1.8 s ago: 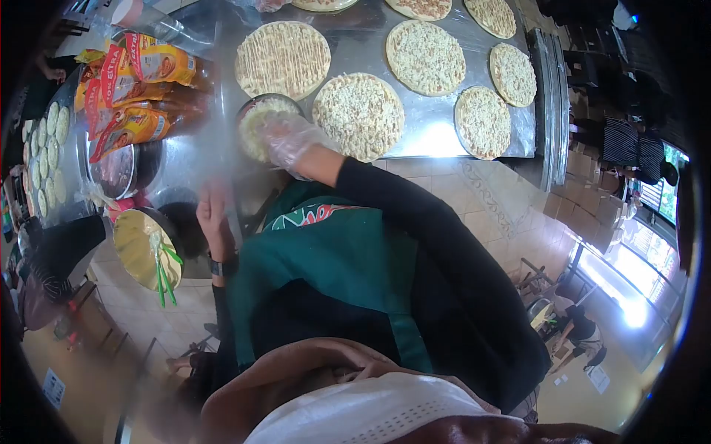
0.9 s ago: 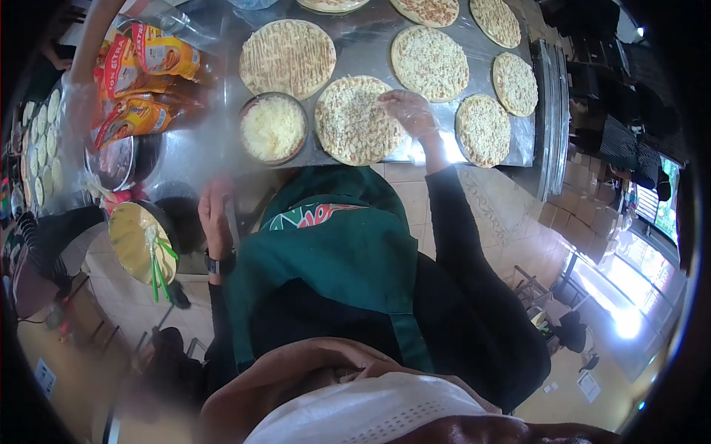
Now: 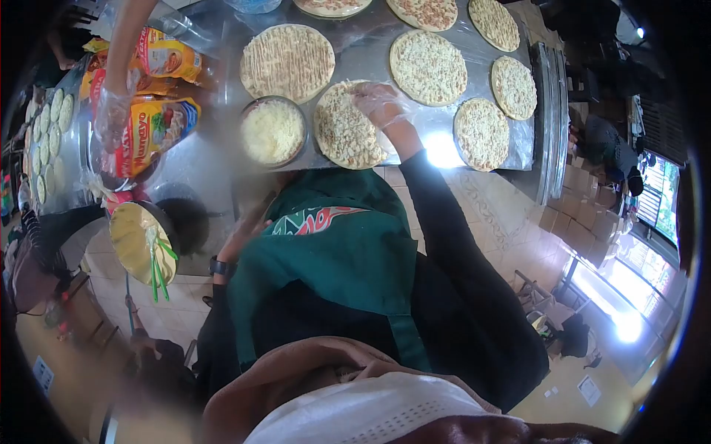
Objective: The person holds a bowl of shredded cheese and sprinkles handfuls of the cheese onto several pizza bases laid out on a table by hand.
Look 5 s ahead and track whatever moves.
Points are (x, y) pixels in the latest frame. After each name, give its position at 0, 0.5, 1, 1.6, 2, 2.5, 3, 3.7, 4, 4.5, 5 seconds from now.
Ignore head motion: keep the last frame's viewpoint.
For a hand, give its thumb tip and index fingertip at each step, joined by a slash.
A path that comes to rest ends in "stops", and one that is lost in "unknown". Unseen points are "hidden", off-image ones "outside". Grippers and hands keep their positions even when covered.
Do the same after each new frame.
bowl of shredded cheese: (273, 131) (268, 131) (268, 132) (268, 131) (249, 147) stops
left hand: (264, 223)/(259, 201) (253, 162)/(248, 145) (255, 161)/(254, 135) (255, 161)/(250, 138) (240, 178)/(234, 156) (242, 179)/(238, 157) stops
right hand: (360, 98)/(355, 92) (266, 145)/(255, 122) (266, 142)/(257, 124) (263, 104)/(264, 99) (270, 33)/(265, 32) (259, 82)/(254, 76) (274, 53)/(267, 45) (255, 160)/(249, 150) (264, 102)/(257, 97) (272, 77)/(267, 74) (307, 65)/(304, 63)

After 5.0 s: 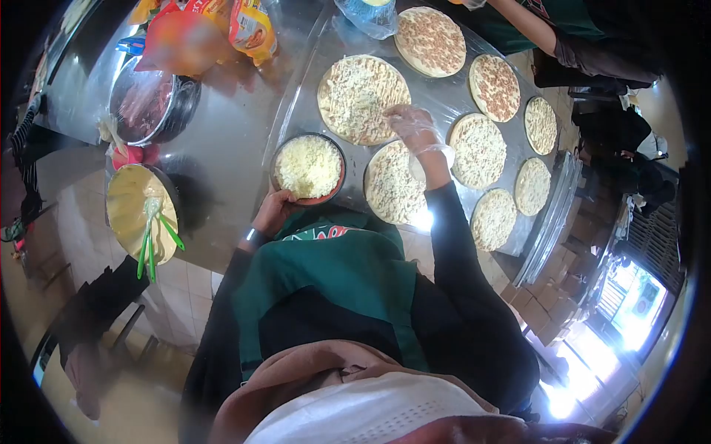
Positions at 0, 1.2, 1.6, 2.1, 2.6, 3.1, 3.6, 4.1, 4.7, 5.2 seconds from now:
left hand: (292, 198)/(285, 172) (293, 199)/(295, 172) (291, 200)/(291, 174) (292, 199)/(292, 174) (293, 197)/(295, 179) (292, 199)/(298, 182) (293, 197)/(294, 178) (293, 198)/(290, 174) (292, 199)/(292, 175) (293, 197)/(283, 171)
right hand: (394, 118)/(388, 111) (314, 174)/(311, 166) (394, 104)/(393, 96) (390, 63)/(390, 62) (399, 85)/(394, 74) (305, 181)/(304, 173) (354, 145)/(349, 135) (404, 121)/(407, 111) (380, 91)/(381, 83) (356, 80)/(352, 73)

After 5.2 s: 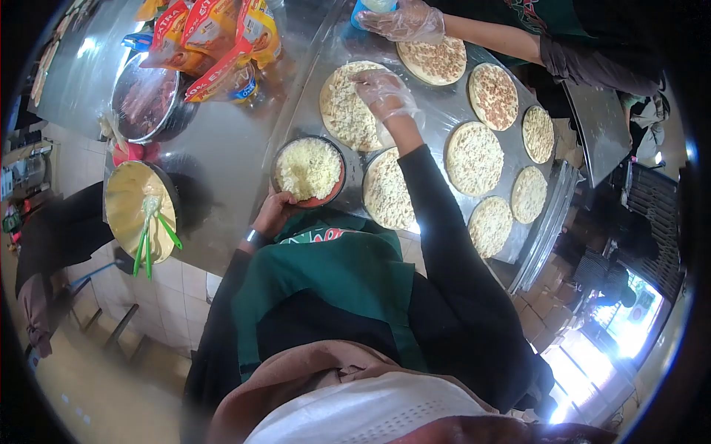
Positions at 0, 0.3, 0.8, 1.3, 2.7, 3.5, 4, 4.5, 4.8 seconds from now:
bowl of shredded cheese: (309, 171) (309, 171) (321, 178) (390, 210) (485, 323) (514, 287) (525, 304) (521, 298) (526, 296)
left hand: (293, 200)/(283, 174) (292, 200)/(284, 174) (300, 208)/(304, 183) (353, 222)/(357, 220) (478, 316)/(486, 313) (508, 282)/(505, 284) (520, 303)/(519, 300) (505, 305)/(504, 307) (508, 308)/(509, 307)
right hand: (359, 86)/(355, 79) (350, 113)/(337, 103) (323, 190)/(314, 172) (398, 237)/(407, 215) (498, 340)/(500, 332) (530, 303)/(529, 296) (539, 319)/(538, 315) (530, 310)/(527, 308) (534, 305)/(532, 301)

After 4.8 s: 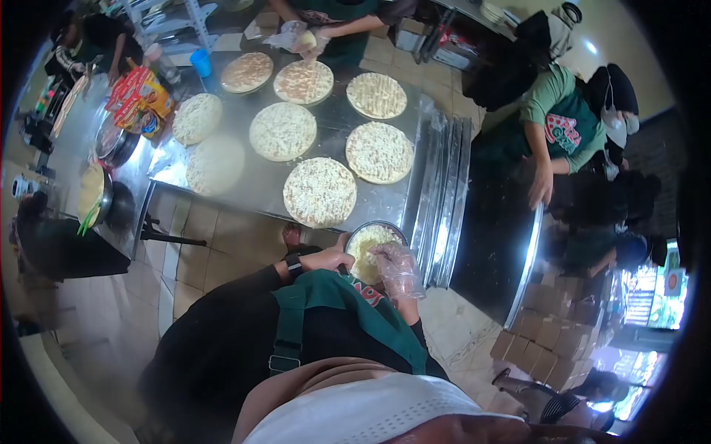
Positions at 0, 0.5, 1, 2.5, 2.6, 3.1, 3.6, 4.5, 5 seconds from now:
bowl of shredded cheese: (375, 253) (336, 198) (349, 136) (355, 104) (349, 107) (341, 111) (337, 125) (362, 115) (363, 120)
left hand: (341, 271)/(345, 270) (309, 209)/(317, 192) (325, 146)/(329, 140) (342, 115)/(351, 115) (334, 118)/(341, 122) (326, 121)/(331, 125) (321, 134)/(331, 137) (347, 127)/(355, 127) (349, 129)/(358, 130)
right hand: (377, 254)/(373, 249) (337, 194)/(341, 184) (332, 152)/(337, 139) (389, 77)/(392, 75) (385, 74)/(387, 73) (361, 94)/(357, 91) (374, 100)/(378, 96) (360, 133)/(354, 122) (375, 105)/(372, 102)

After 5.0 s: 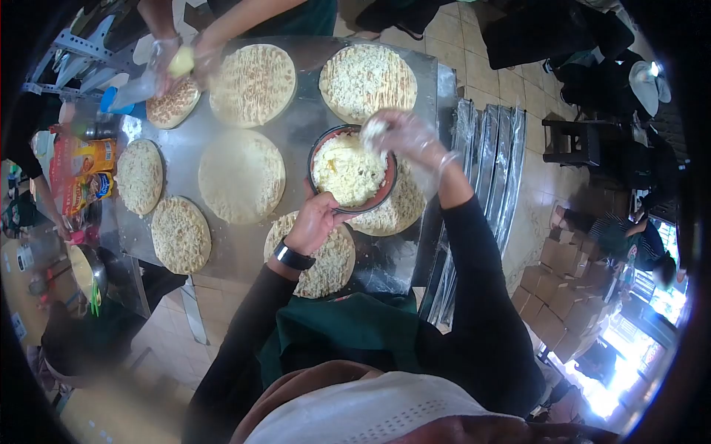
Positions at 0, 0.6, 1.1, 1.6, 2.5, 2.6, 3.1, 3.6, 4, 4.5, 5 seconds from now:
bowl of shredded cheese: (352, 169) (330, 178) (329, 178) (347, 164) (346, 161) (338, 165) (325, 177) (314, 183) (305, 193) (296, 247) (227, 321)
left hand: (333, 196)/(347, 186) (314, 211)/(329, 197) (311, 209)/(326, 196) (328, 194)/(343, 185) (330, 194)/(345, 180) (322, 198)/(337, 184) (308, 214)/(323, 200) (300, 221)/(313, 213) (291, 231)/(307, 210) (276, 280)/(292, 265) (214, 344)/(216, 311)
right hand: (370, 146)/(364, 130) (399, 92)/(400, 85) (393, 71)/(393, 61) (364, 180)/(355, 159) (406, 103)/(406, 98) (412, 94)/(411, 91) (400, 52)/(400, 50) (395, 65)/(395, 62) (362, 69)/(358, 60) (291, 274)/(279, 248) (236, 341)/(226, 325)

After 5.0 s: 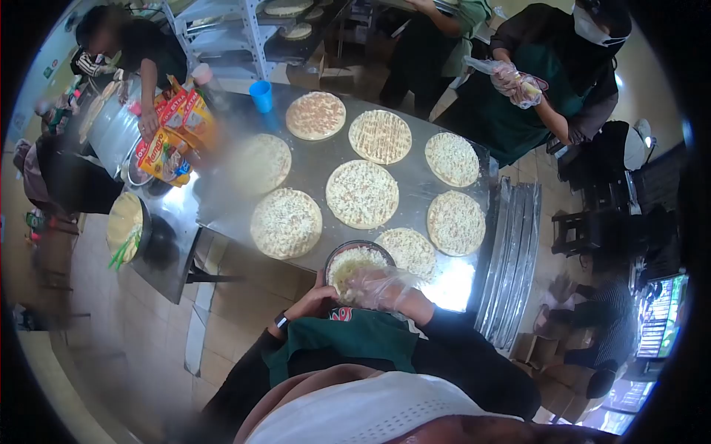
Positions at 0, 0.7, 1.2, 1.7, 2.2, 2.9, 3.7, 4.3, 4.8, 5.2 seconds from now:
bowl of shredded cheese: (360, 273) (340, 261) (374, 222) (370, 177) (335, 164) (322, 174) (331, 178) (352, 176) (361, 175) (349, 177)
left hand: (338, 293)/(342, 269) (313, 277)/(316, 251) (348, 232)/(348, 219) (352, 185)/(353, 176) (316, 173)/(324, 171) (303, 184)/(311, 180) (312, 188)/(322, 188) (335, 188)/(327, 176) (344, 184)/(345, 178) (331, 189)/(329, 178)
right hand: (357, 297)/(349, 283) (321, 283)/(324, 272) (360, 244)/(354, 240) (364, 177)/(362, 174) (400, 126)/(401, 120) (370, 135)/(364, 130) (381, 126)/(382, 119) (344, 198)/(341, 182) (371, 144)/(370, 144) (404, 141)/(404, 137)

